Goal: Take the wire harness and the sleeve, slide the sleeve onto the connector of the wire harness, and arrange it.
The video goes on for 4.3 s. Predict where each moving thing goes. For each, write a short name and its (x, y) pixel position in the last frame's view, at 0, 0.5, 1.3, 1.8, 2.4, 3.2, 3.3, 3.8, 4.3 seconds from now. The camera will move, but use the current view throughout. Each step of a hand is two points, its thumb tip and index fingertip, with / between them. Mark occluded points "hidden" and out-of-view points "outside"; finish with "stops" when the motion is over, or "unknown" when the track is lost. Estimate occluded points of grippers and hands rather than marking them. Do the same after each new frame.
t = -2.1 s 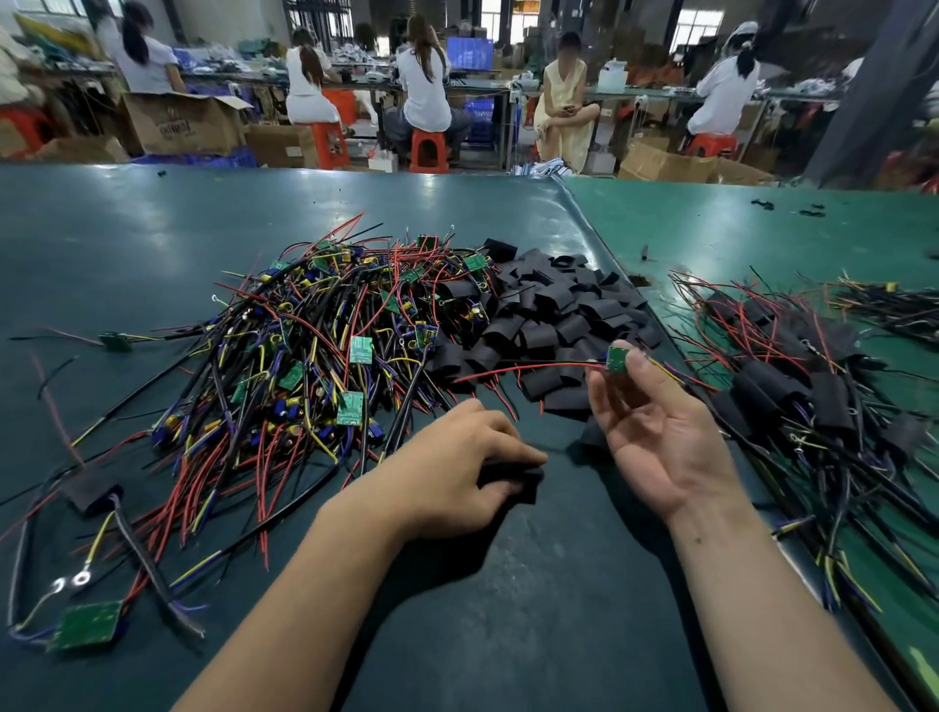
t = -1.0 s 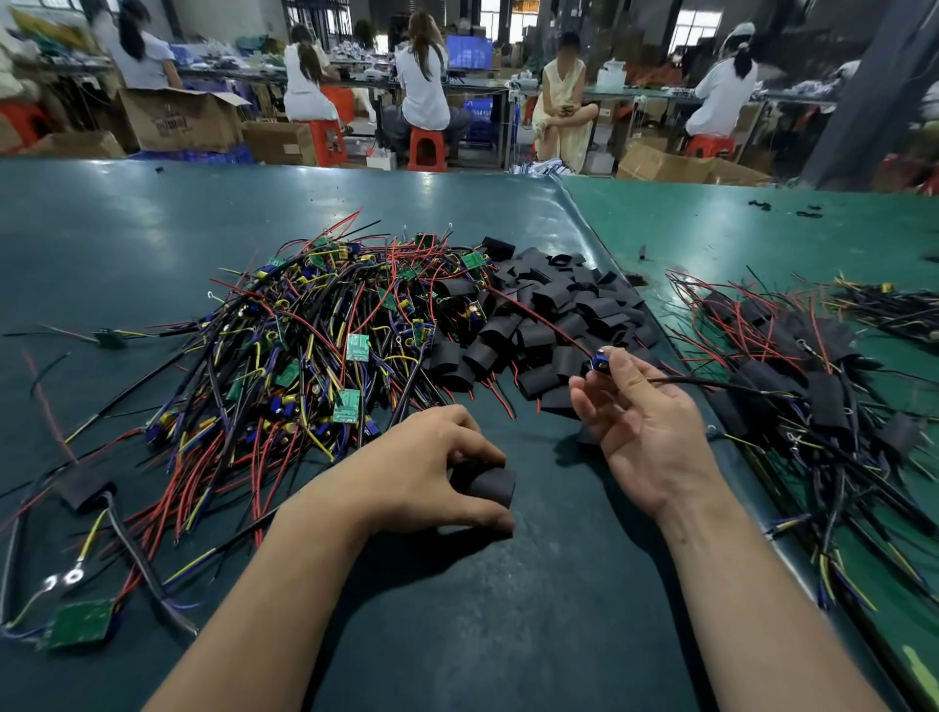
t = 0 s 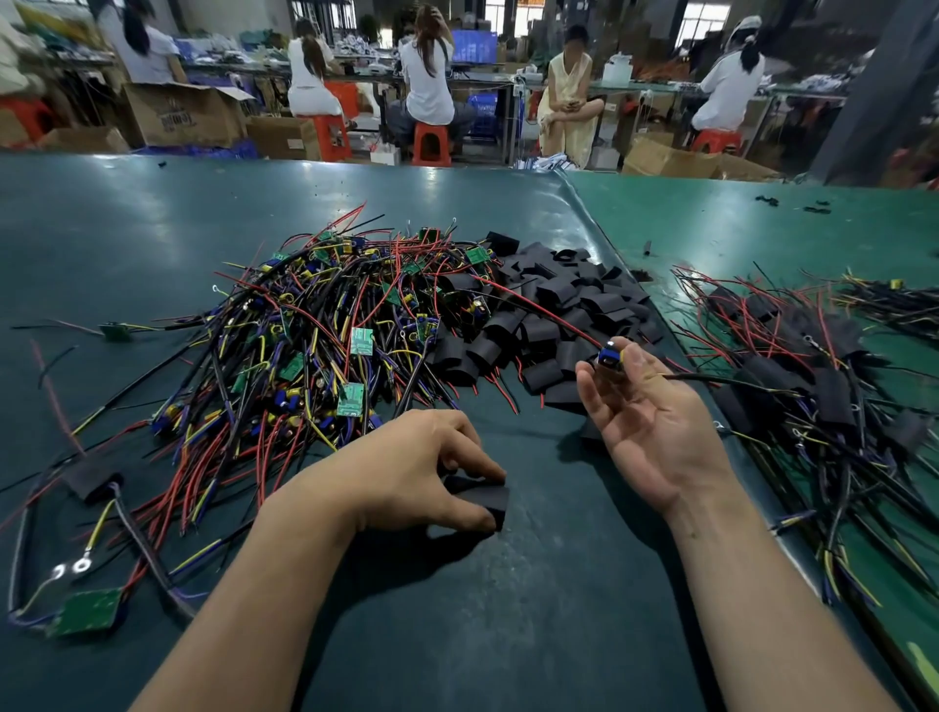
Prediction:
wire harness with green circuit board: (610, 355) (613, 356) (623, 359) (585, 385) (578, 384) (586, 381) (593, 376) (590, 375) (579, 384)
black rubber sleeve: (483, 501) (480, 486) (415, 374) (394, 373) (409, 382) (422, 375) (415, 376) (417, 372) (409, 371)
left hand: (500, 519)/(512, 476) (494, 502)/(514, 447) (445, 371)/(460, 342) (436, 364)/(391, 380) (453, 374)/(411, 380) (467, 381)/(422, 376) (463, 382)/(421, 375) (460, 381)/(416, 364) (446, 381)/(398, 360)
right hand: (624, 349)/(609, 343) (625, 348)/(604, 341) (633, 353)/(608, 343) (594, 373)/(568, 367) (585, 371)/(563, 371) (591, 367)/(571, 367) (599, 362)/(579, 361) (593, 369)/(581, 357) (585, 376)/(574, 361)

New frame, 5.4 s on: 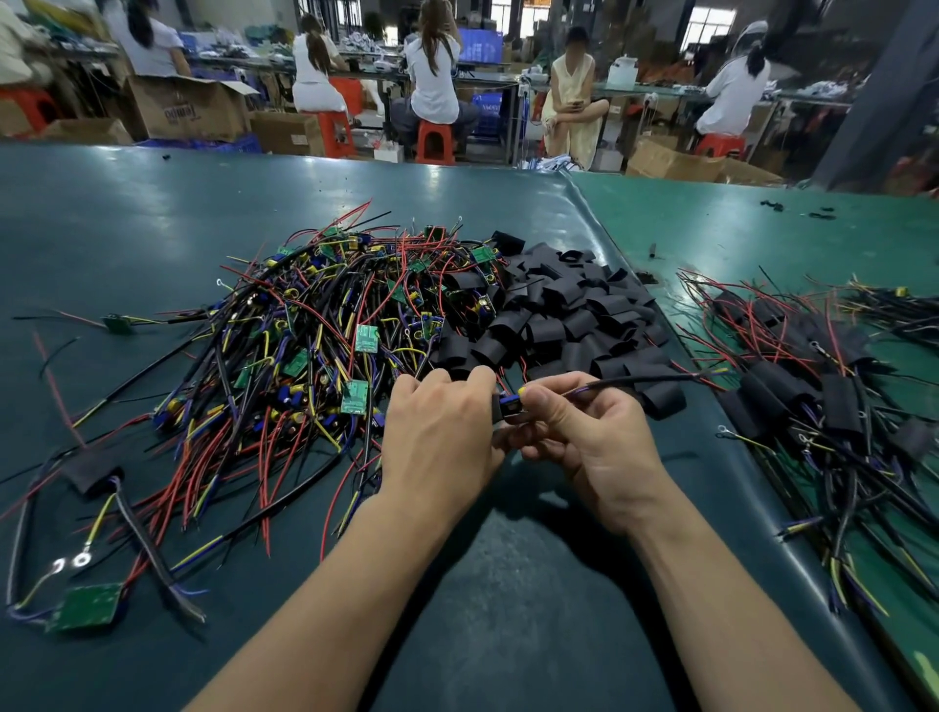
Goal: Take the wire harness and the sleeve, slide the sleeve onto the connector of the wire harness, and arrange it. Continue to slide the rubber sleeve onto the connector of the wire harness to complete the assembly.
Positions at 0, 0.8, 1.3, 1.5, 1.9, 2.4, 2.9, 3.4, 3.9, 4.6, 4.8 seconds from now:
wire harness with green circuit board: (509, 405) (510, 412) (507, 413) (510, 416) (529, 412) hidden hidden hidden hidden hidden hidden
black rubber sleeve: (493, 408) (502, 413) (502, 413) (506, 416) (525, 412) hidden hidden hidden hidden hidden hidden
wire harness with green circuit board: (365, 338) (365, 338) (365, 338) (365, 338) (365, 338) (365, 338) (364, 342) (356, 353) (339, 324) hidden hidden
left hand: (506, 418)/(485, 400) (504, 425)/(485, 421) (512, 430)/(490, 399) (511, 441)/(497, 399) (518, 446)/(529, 329) (484, 374)/(459, 338) (364, 345)/(335, 330) (369, 337)/(363, 339) (317, 297)/(316, 298) (425, 385)/(406, 389) (411, 406)/(403, 399)
right hand: (520, 393)/(526, 390) (520, 402)/(525, 400) (539, 385)/(527, 384) (539, 388)/(533, 393) (530, 398)/(520, 372) (751, 380)/(759, 366) (670, 371)/(664, 357) (615, 378)/(604, 371) (601, 383)/(590, 375) (598, 390)/(583, 383) (594, 391)/(579, 384)

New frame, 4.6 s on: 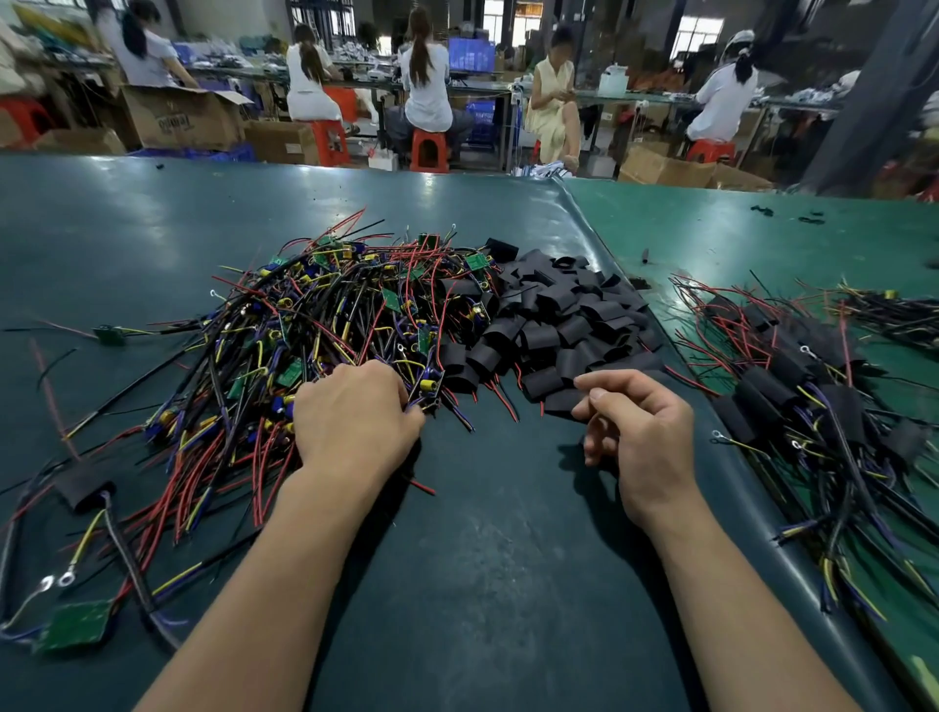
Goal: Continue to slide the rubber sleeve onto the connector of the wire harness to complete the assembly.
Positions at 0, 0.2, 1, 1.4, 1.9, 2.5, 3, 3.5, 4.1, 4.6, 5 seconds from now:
wire harness with green circuit board: hidden hidden (603, 384) (577, 392) (601, 371) (548, 394) (649, 367) (644, 371) (644, 391) (650, 378) (656, 372)
black rubber sleeve: hidden hidden hidden (525, 445) (536, 389) (496, 419) (470, 397) (464, 386) (481, 388) (472, 388) (468, 385)
left hand: (420, 393)/(400, 396) (405, 414)/(397, 407) (579, 423)/(570, 421) (548, 467)/(547, 416) (520, 412)/(527, 382) (516, 436)/(496, 417) (482, 412)/(483, 359) (482, 408)/(470, 347) (493, 411)/(489, 346) (492, 409)/(480, 340) (487, 404)/(475, 336)
right hand: (592, 396)/(577, 389) (588, 397)/(573, 390) (577, 381)/(589, 348) (547, 408)/(538, 369) (567, 363)/(568, 342) (525, 411)/(515, 360) (671, 327)/(614, 341) (639, 359)/(613, 362) (635, 376)/(611, 381) (644, 366)/(620, 368) (649, 359)/(627, 361)

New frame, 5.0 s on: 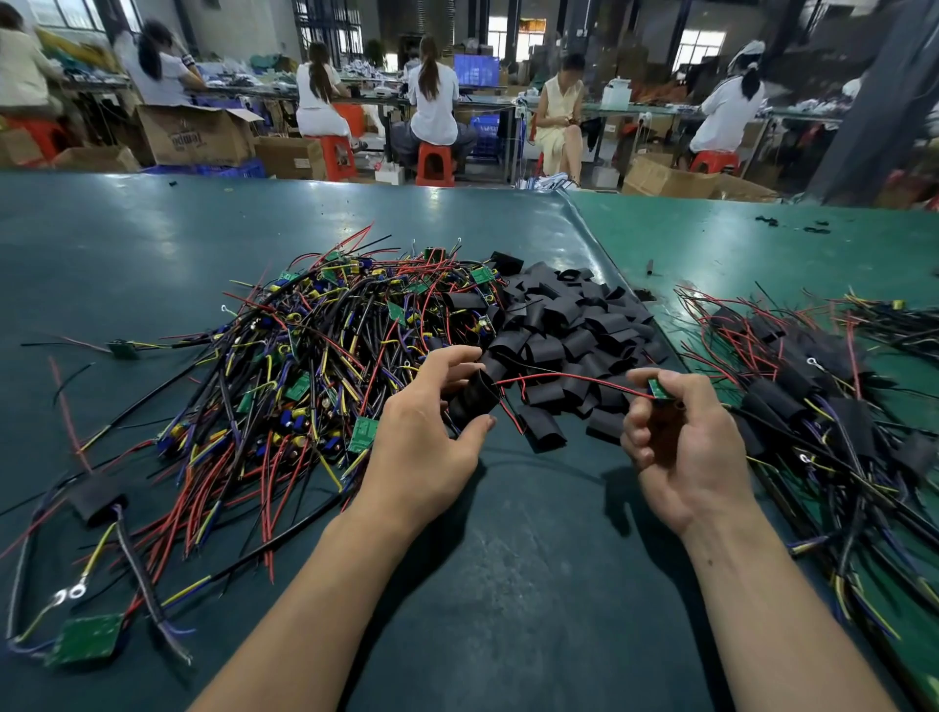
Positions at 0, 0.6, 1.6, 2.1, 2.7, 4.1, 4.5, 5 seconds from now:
wire harness with green circuit board: (659, 389) (641, 401) (647, 415) (647, 405) (640, 402) (595, 395) (551, 405) (537, 408)
black rubber sleeve: (472, 399) (468, 401) (463, 402) (464, 406) (464, 397) (495, 422) (503, 423) (499, 416)
left hand: (492, 419)/(479, 352) (486, 422)/(482, 356) (483, 421)/(468, 357) (482, 422)/(476, 360) (483, 416)/(478, 351) (512, 447)/(525, 376) (521, 443)/(528, 377) (519, 435)/(523, 372)
right hand: (652, 373)/(630, 376) (629, 382)/(603, 390) (630, 394)/(605, 409) (633, 388)/(605, 397) (626, 382)/(600, 395) (615, 360)/(564, 379) (564, 421)/(575, 406) (553, 417)/(552, 399)

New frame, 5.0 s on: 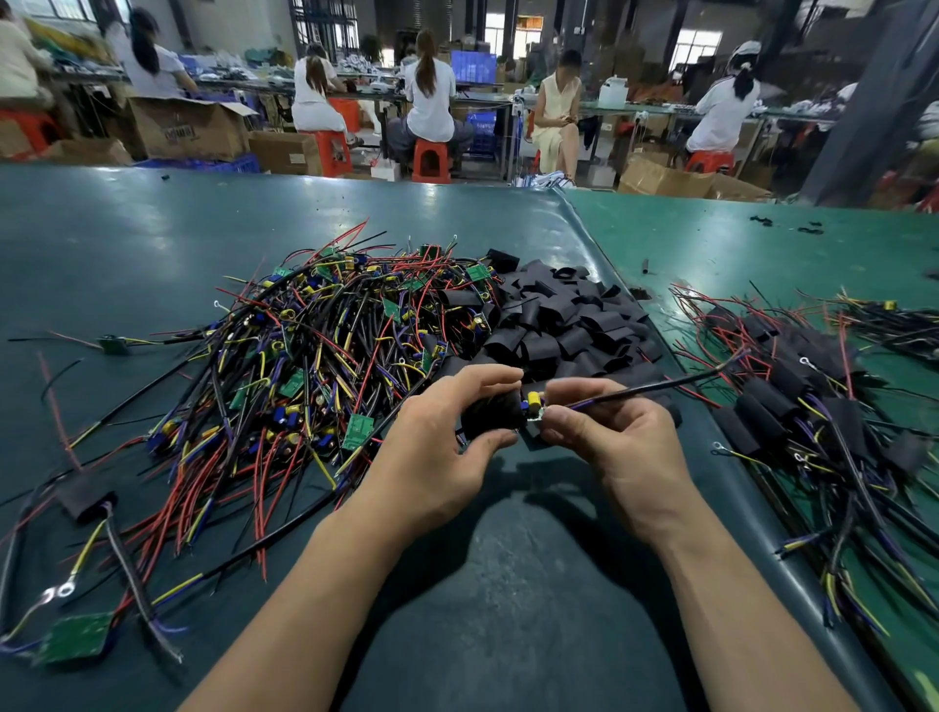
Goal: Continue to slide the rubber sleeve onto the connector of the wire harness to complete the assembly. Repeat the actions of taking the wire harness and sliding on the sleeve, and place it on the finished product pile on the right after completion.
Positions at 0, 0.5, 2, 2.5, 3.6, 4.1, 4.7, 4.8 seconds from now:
wire harness with green circuit board: (531, 405) (527, 410) (781, 404) hidden hidden hidden hidden hidden
black rubber sleeve: (493, 414) (505, 414) (781, 404) hidden hidden hidden hidden hidden
wire harness with green circuit board: hidden hidden hidden (424, 315) (605, 381) (628, 383) (644, 384) (644, 385)
black rubber sleeve: (535, 427) (535, 427) (535, 427) (535, 427) (541, 470) (494, 433) (460, 402) (457, 399)
left hand: (512, 433)/(517, 369) (522, 435)/(530, 372) (418, 402)/(399, 375) (406, 349)/(401, 343) (529, 474)/(547, 449) (500, 444)/(504, 408) (468, 417)/(467, 372) (469, 414)/(467, 370)
right hand: (547, 414)/(546, 396) (543, 415)/(539, 392) (711, 396)/(720, 390) (637, 376)/(643, 358) (612, 365)/(603, 364) (603, 378)/(621, 365) (613, 380)/(635, 361) (608, 382)/(631, 363)

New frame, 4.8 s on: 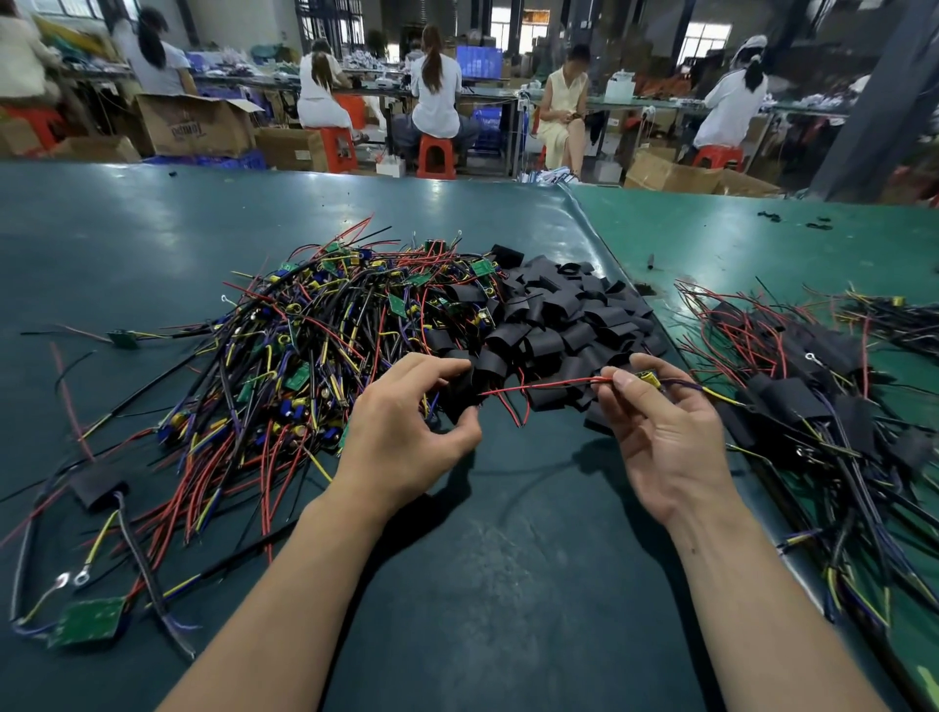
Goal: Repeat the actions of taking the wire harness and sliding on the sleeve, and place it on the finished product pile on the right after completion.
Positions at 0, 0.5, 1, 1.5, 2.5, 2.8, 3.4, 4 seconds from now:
wire harness with green circuit board: (647, 380) (653, 383) (651, 384) (648, 376) (539, 407) (543, 405) (529, 409) (516, 413)
black rubber sleeve: (461, 393) (468, 402) (483, 414) (477, 412) (503, 420) (507, 421) stops
left hand: (472, 408)/(470, 364) (481, 417)/(484, 371) (493, 435)/(503, 388) (485, 431)/(485, 385) (512, 435)/(525, 388) (516, 436)/(526, 391) stops
right hand: (611, 376)/(634, 358) (616, 376)/(644, 359) (618, 374)/(640, 364) (605, 370)/(627, 357) (550, 395)/(546, 392) (556, 391)/(554, 391) (539, 398)/(544, 404) (537, 399)/(535, 393)

